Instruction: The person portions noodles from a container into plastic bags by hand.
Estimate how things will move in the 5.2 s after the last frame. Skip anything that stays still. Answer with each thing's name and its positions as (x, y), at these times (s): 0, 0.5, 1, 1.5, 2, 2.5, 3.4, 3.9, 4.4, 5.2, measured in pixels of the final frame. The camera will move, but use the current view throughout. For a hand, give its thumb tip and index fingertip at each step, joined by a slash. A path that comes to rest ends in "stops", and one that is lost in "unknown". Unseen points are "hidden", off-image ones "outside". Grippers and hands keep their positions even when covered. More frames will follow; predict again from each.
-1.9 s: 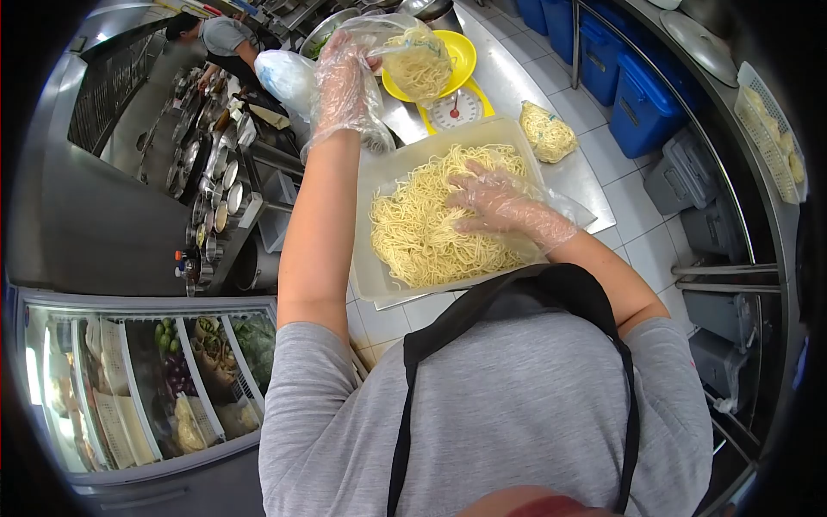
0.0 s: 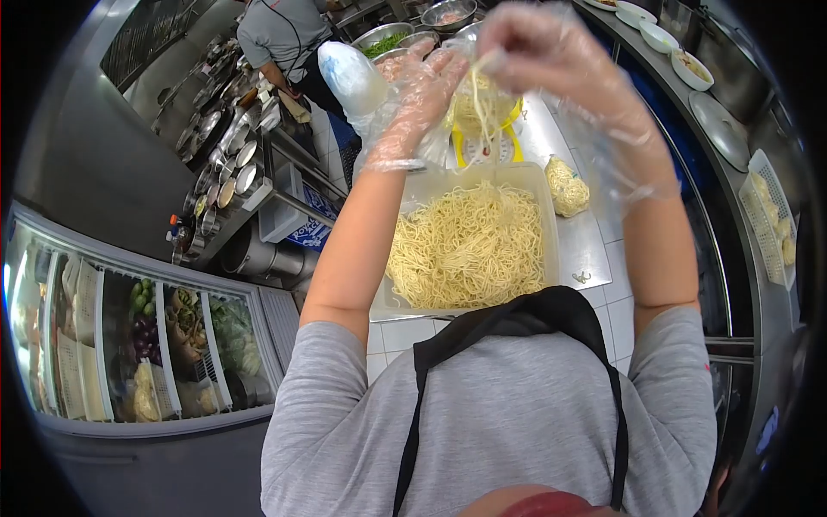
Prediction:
clear plastic bag of noodles: (476, 101) (472, 95) (467, 89) (469, 98) (476, 89) (493, 95) (466, 196) (457, 196) (481, 215) (461, 244)
few noodle strands: (483, 110) (447, 45) (418, 4) (464, 75) hidden hidden hidden hidden hidden hidden

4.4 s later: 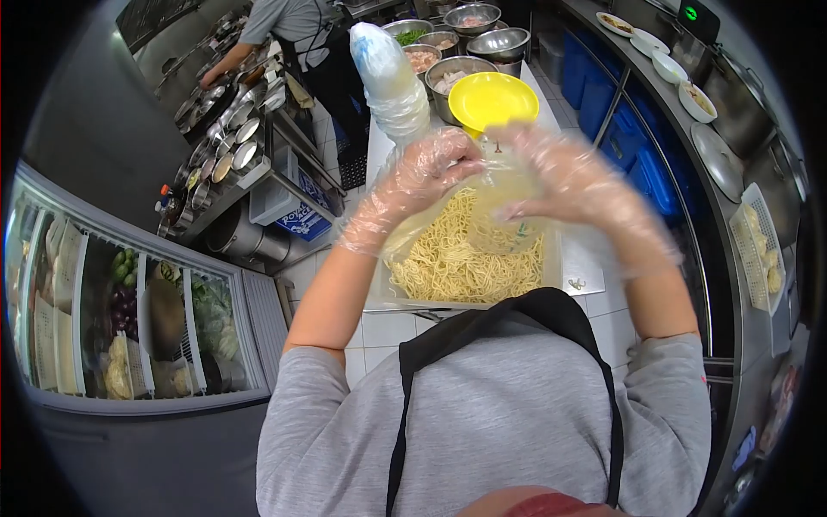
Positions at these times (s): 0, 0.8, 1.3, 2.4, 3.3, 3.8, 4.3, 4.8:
clear plastic bag of noodles: (504, 207) (487, 231) (501, 216) (505, 166) (500, 172) (494, 176) (513, 176) (515, 198)
left hand: (476, 179)/(469, 165) (484, 235)/(507, 171) (528, 195)/(533, 162) (504, 168)/(513, 150) (440, 143)/(433, 129) (483, 167)/(485, 151) (484, 170)/(478, 161) (512, 178)/(510, 167)
right hand: (513, 180)/(514, 148) (492, 181)/(463, 163) (523, 191)/(503, 152) (503, 159)/(482, 132) (481, 184)/(503, 135) (508, 173)/(491, 155) (487, 205)/(530, 140) (535, 204)/(531, 172)

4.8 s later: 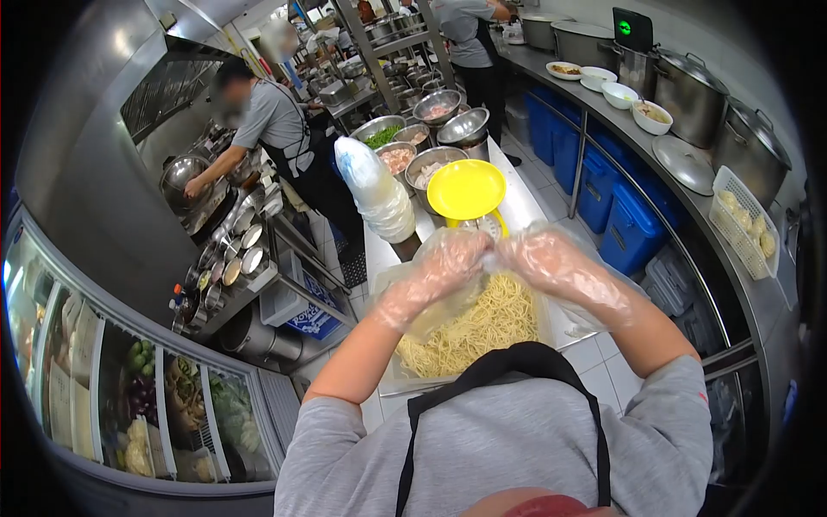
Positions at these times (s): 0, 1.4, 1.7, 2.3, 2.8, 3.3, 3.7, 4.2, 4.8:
clear plastic bag of noodles: (491, 274) (485, 316) (485, 320) (486, 330) (482, 324) (480, 323) (477, 305) (491, 295) (759, 167)
left hand: (485, 257)/(482, 249) (482, 297)/(479, 294) (483, 302)/(479, 296) (486, 313)/(490, 307) (483, 301)/(482, 297) (484, 305)/(483, 298) (480, 300)/(478, 289) (454, 280)/(457, 256) (460, 279)/(455, 265)
right hand: (508, 275)/(501, 248) (488, 292)/(482, 288) (509, 278)/(494, 283) (490, 321)/(495, 307) (488, 313)/(496, 306) (489, 313)/(495, 310) (482, 329)/(498, 292) (493, 318)/(505, 280) (727, 175)/(720, 167)

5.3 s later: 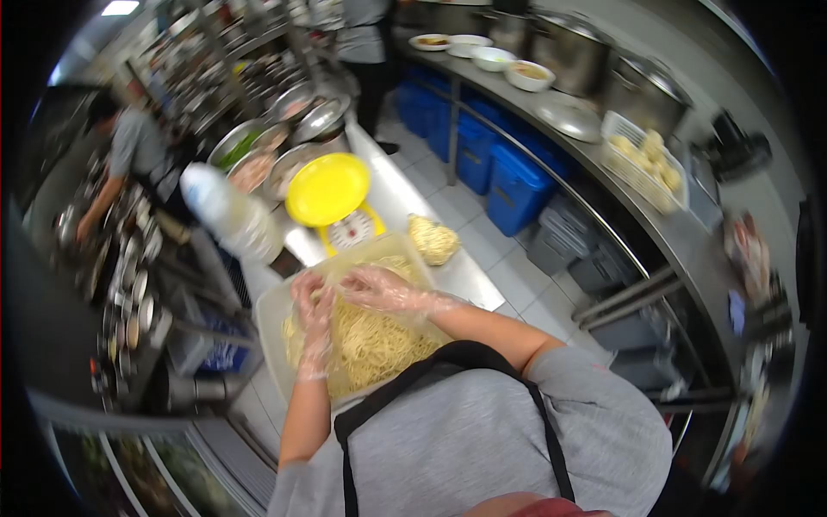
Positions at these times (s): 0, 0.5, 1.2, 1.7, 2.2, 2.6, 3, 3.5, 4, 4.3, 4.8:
empty clear plastic bag with blue print: (213, 196) (214, 184) (187, 160) (319, 264) (340, 283) (282, 278) (282, 299) stops
loose yellow noodles: (370, 339) (370, 339) (370, 339) (370, 339) (370, 339) (370, 339) (367, 329) (355, 327) (343, 299) (350, 324) (355, 320)
left hand: (333, 289)/(320, 275) (221, 224)/(193, 192) (148, 142)/(154, 138) (258, 265)/(259, 263) (301, 328)/(293, 303) (268, 334)/(256, 302) (278, 344)/(260, 320) (278, 344)/(260, 321) (277, 344)/(262, 321) stops
right hand: (347, 295)/(348, 290) (353, 313)/(353, 302) (354, 310)/(355, 301) (320, 301)/(313, 233) (352, 269)/(343, 254) (385, 323)/(376, 296) (363, 308)/(363, 270) (364, 336)/(334, 310) (350, 304)/(331, 264) (365, 344)/(337, 315) (361, 337)/(342, 329)

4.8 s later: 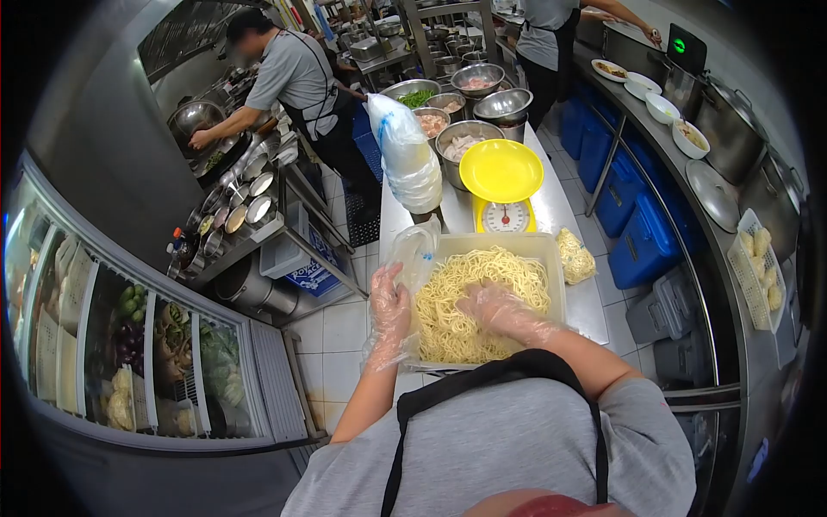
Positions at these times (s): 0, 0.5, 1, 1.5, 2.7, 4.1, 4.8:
loose yellow noodles: (476, 300) (477, 293) (477, 301) (468, 299) (475, 302) (477, 318) (470, 313)
right hand: (481, 317)/(467, 302) (511, 278)/(486, 252) (489, 329)/(471, 318) (496, 302)/(478, 274) (493, 323)/(469, 316) (499, 303)/(485, 274) (487, 292)/(487, 259)

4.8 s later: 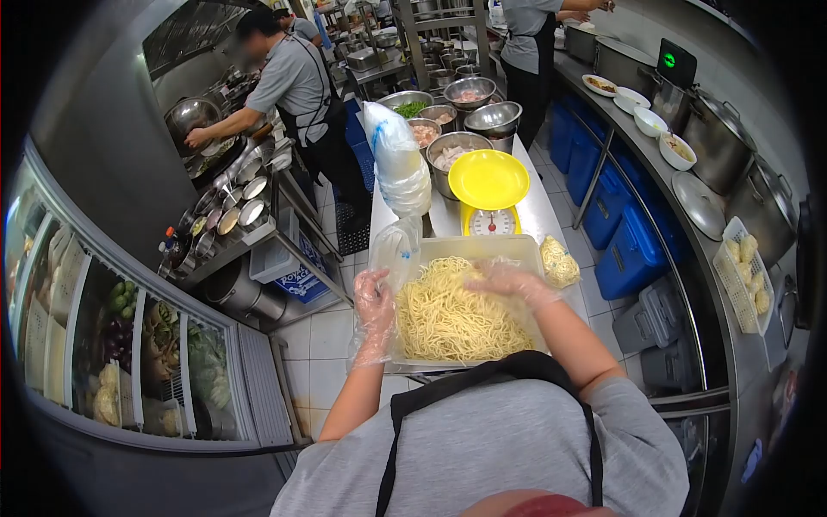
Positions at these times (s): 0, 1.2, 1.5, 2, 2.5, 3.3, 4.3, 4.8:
empty clear plastic bag with blue print: (397, 252) (398, 252) (397, 252) (394, 255) (393, 256) (398, 252) (354, 244) (356, 243)
loose yellow noodles: (456, 309) (458, 309) (459, 304) (454, 310) (461, 293) (461, 292) (450, 308) (452, 299)
left hand: (383, 288)/(386, 272) (383, 288)/(386, 273) (382, 289)/(385, 273) (384, 287)/(385, 272) (382, 288)/(384, 272) (399, 283)/(392, 264) (369, 280)/(353, 264) (370, 279)/(354, 264)
right hand: (473, 295)/(473, 264) (478, 308)/(471, 271) (475, 305)/(466, 273) (468, 303)/(467, 271) (488, 255)/(473, 230) (475, 253)/(467, 232) (420, 322)/(401, 315) (468, 272)/(457, 251)

